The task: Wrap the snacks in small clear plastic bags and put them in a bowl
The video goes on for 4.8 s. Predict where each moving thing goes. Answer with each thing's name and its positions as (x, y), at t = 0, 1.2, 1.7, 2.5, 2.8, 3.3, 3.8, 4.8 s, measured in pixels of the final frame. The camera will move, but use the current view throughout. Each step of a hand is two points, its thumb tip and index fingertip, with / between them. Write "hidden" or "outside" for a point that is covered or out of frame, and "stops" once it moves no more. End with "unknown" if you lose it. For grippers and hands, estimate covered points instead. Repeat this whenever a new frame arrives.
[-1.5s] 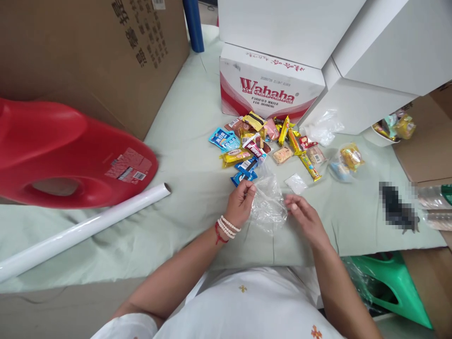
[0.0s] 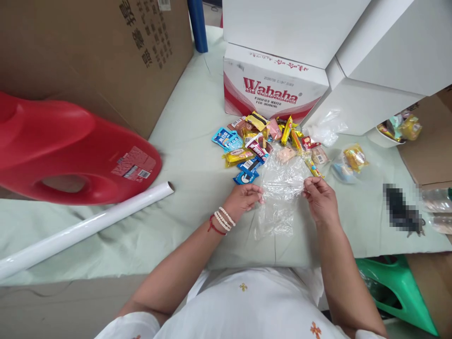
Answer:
clear plastic bag: (280, 191) (277, 202) (293, 201) (312, 221) (310, 219) (292, 219) (298, 217) (290, 212)
left hand: (266, 194)/(262, 193) (264, 189)/(261, 195) (276, 201)/(271, 197) (300, 216)/(290, 219) (295, 208)/(286, 211) (277, 191)/(271, 197) (271, 195)/(258, 199) (274, 216)/(267, 219)
right hand: (306, 181)/(307, 183) (272, 193)/(273, 198) (279, 199)/(279, 205) (300, 215)/(298, 217) (311, 214)/(306, 216) (304, 223)/(298, 225) (318, 222)/(313, 225) (291, 206)/(291, 202)

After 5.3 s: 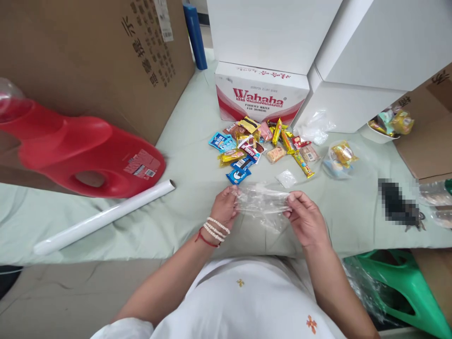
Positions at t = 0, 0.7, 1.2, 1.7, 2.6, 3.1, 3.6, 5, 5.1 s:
clear plastic bag: (264, 205) (258, 197) (264, 203) (266, 200) (269, 216) (280, 215) (273, 214) (265, 217) (267, 217)
maroon and white snack packet: (251, 148) (251, 148) (251, 148) (251, 148) (251, 148) (251, 148) (251, 148) (278, 191) (287, 189)
left hand: (242, 186)/(237, 195) (226, 195)/(219, 186) (241, 222)/(246, 226) (244, 212)/(245, 206) (230, 226)/(235, 210) (256, 204)/(259, 195) (249, 216)/(253, 192) (242, 214)/(246, 218) (238, 213)/(241, 218)
right hand: (290, 196)/(290, 200) (287, 193)/(288, 197) (288, 191)/(289, 194) (290, 186)/(292, 190) (297, 225)/(291, 216) (241, 237)/(235, 231) (299, 198)/(296, 196) (282, 201)/(285, 193) (286, 198)/(290, 192)

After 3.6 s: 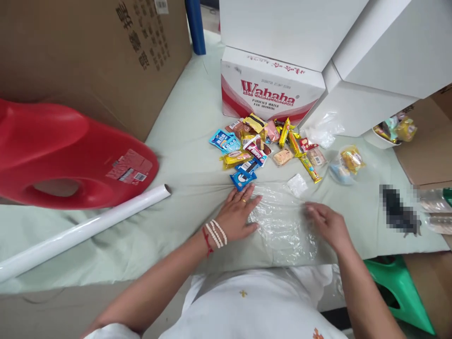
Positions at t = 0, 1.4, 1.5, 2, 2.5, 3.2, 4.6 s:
clear plastic bag: (281, 223) (276, 228) (279, 228) (280, 230) (275, 230) (281, 234) (262, 217)
maroon and white snack packet: (256, 150) (289, 200) (298, 197) (299, 196) (279, 213) (277, 219) (259, 215)
left hand: (256, 225)/(260, 199) (250, 224)/(253, 228) (245, 223)/(248, 228) (236, 238)/(256, 235) (243, 227)/(250, 219) (235, 270)/(255, 253) (240, 207)/(247, 200)
right hand: (310, 206)/(305, 203) (295, 211)/(296, 201) (298, 207)/(300, 199) (301, 205)/(302, 197) (293, 220)/(283, 207) (301, 264)/(298, 239) (274, 227)/(263, 229)

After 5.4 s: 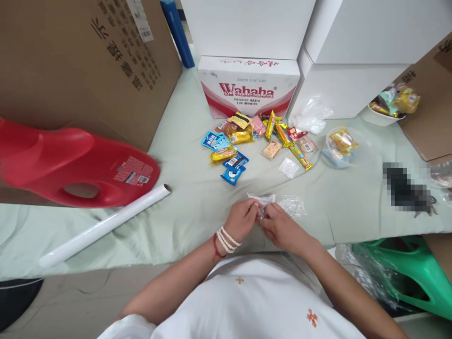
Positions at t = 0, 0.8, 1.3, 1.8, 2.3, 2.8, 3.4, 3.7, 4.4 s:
clear plastic bag: (272, 206) (261, 197) (284, 202) (349, 150) (345, 153) stops
clear plastic bag: (289, 168) (289, 168) (289, 168) (289, 168) (288, 168) (264, 186) (267, 201) (269, 190) (264, 195)
maroon and white snack packet: (261, 203) (261, 197) (284, 202) (349, 150) (345, 153) stops
left hand: (258, 206)/(261, 212) (260, 202)/(255, 196) (281, 233)/(289, 205) (252, 213)/(256, 207) (252, 212)/(256, 214) (263, 191)/(261, 194) (253, 209)/(247, 210) (261, 209)/(255, 208) (256, 194)/(254, 198)
right hand: (264, 226)/(257, 229) (268, 208)/(261, 203) (299, 204)/(291, 202) (360, 144)/(358, 146) (296, 171)/(296, 172) (261, 192)/(266, 196) (280, 186)/(285, 189) (271, 186)/(272, 197) (266, 194)/(271, 203)

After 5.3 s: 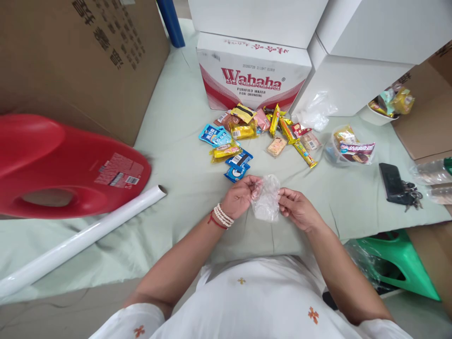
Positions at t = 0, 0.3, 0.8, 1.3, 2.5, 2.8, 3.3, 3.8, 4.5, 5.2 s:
clear plastic bag: (266, 198) (266, 198) (266, 193) (261, 193) (261, 182) (264, 185) (262, 194) (273, 191) (290, 191) (282, 192)
left hand: (257, 194)/(260, 183) (264, 185)/(260, 191) (264, 187)/(258, 197) (244, 170)/(247, 182) (240, 168)/(249, 168) (243, 171)/(252, 171) (251, 179)/(262, 175) (243, 175)/(251, 177) (272, 173)/(262, 185) (262, 178)/(252, 192)
right hand: (275, 196)/(276, 198) (281, 201)/(282, 204) (318, 170)/(311, 176) (281, 183)/(283, 189) (278, 198)/(280, 205) (283, 201)/(286, 209) (267, 190)/(267, 186) (302, 184)/(300, 187) (314, 182)/(309, 185) (299, 176)/(292, 180)

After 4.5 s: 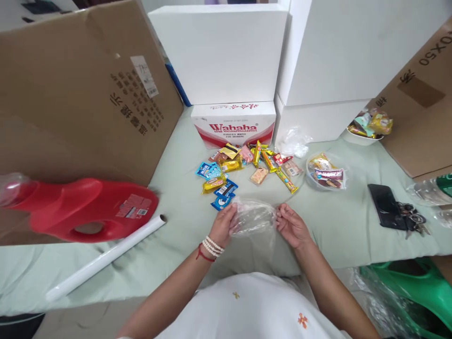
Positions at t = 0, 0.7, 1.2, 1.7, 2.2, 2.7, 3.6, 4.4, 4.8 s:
clear plastic bag: (254, 220) (249, 223) (243, 220) (245, 218) (256, 218) (269, 222) (251, 214) (263, 226) (263, 224)
reddish-brown snack packet: (218, 157) (218, 157) (218, 157) (218, 157) (218, 157) (218, 157) (213, 156) (260, 216) (265, 216)
left hand: (240, 204)/(238, 214) (233, 209)/(229, 221) (223, 208)/(233, 213) (214, 204)/(224, 207) (227, 212)/(220, 205) (240, 234)/(239, 213) (240, 235)/(238, 212) (240, 238)/(236, 213) (228, 263)/(244, 245)
right hand: (280, 211)/(282, 213) (268, 205)/(268, 208) (259, 204)/(263, 210) (271, 194)/(269, 197) (279, 211)/(285, 216) (303, 203)/(309, 207) (212, 157)/(213, 154) (266, 223)/(259, 208) (284, 254)/(276, 241)

